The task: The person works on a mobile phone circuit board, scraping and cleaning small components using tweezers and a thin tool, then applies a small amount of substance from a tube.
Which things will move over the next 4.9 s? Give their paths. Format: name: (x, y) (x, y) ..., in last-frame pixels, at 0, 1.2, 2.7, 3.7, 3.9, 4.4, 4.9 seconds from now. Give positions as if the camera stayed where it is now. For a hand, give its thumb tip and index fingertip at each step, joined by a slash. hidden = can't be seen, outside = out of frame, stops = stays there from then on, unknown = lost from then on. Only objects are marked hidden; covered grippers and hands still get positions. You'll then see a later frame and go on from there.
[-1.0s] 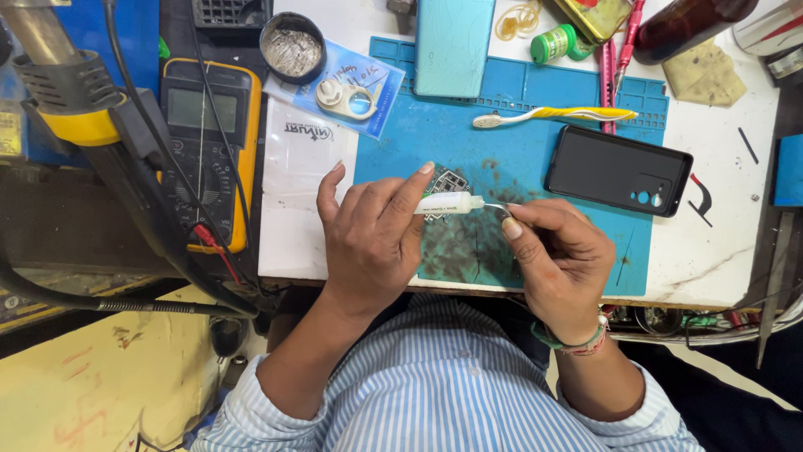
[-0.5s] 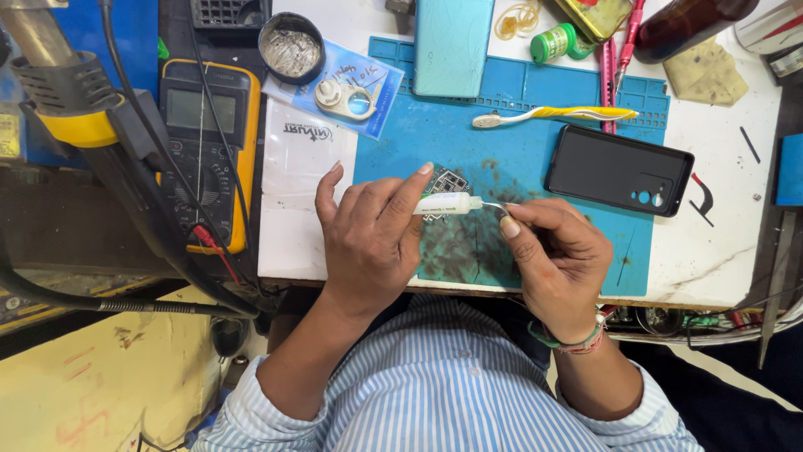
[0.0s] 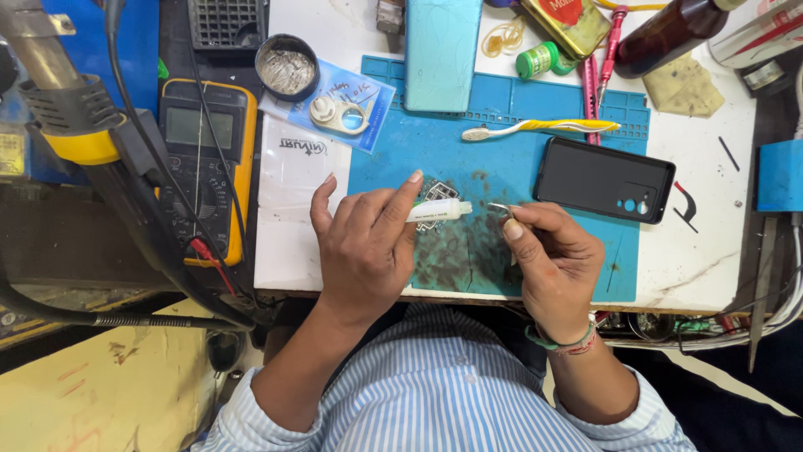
white syringe tube with green label: (420, 211) (385, 154) stops
metal tweezers: (516, 215) (478, 242) (477, 237) (497, 232) (497, 236) (480, 255) (519, 235)
left hand: (408, 219)/(418, 176) (436, 246)/(430, 216) (438, 244)/(432, 215) (437, 242)/(431, 215) (437, 243)/(431, 216) (447, 251)/(454, 234) (447, 248)/(442, 220)
right hand: (510, 229)/(512, 213) (466, 240)/(468, 230) (468, 237)/(470, 225) (484, 232)/(488, 221) (485, 235)/(492, 221) (478, 263)/(477, 256) (486, 237)/(491, 219)

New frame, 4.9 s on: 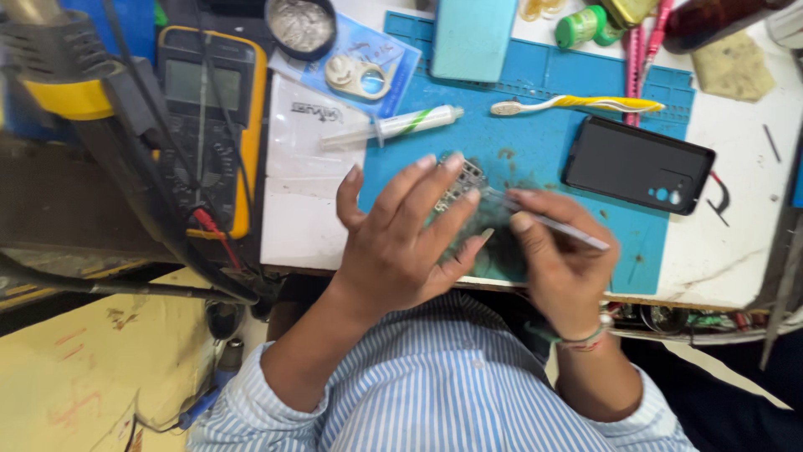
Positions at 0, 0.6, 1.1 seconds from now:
metal tweezers: (547, 221) (518, 222) (519, 222)
left hand: (468, 232)/(464, 201) (460, 226)/(447, 193) (460, 224)/(447, 194)
right hand: (510, 222)/(517, 202) (493, 215)/(502, 209) (494, 214)/(503, 208)

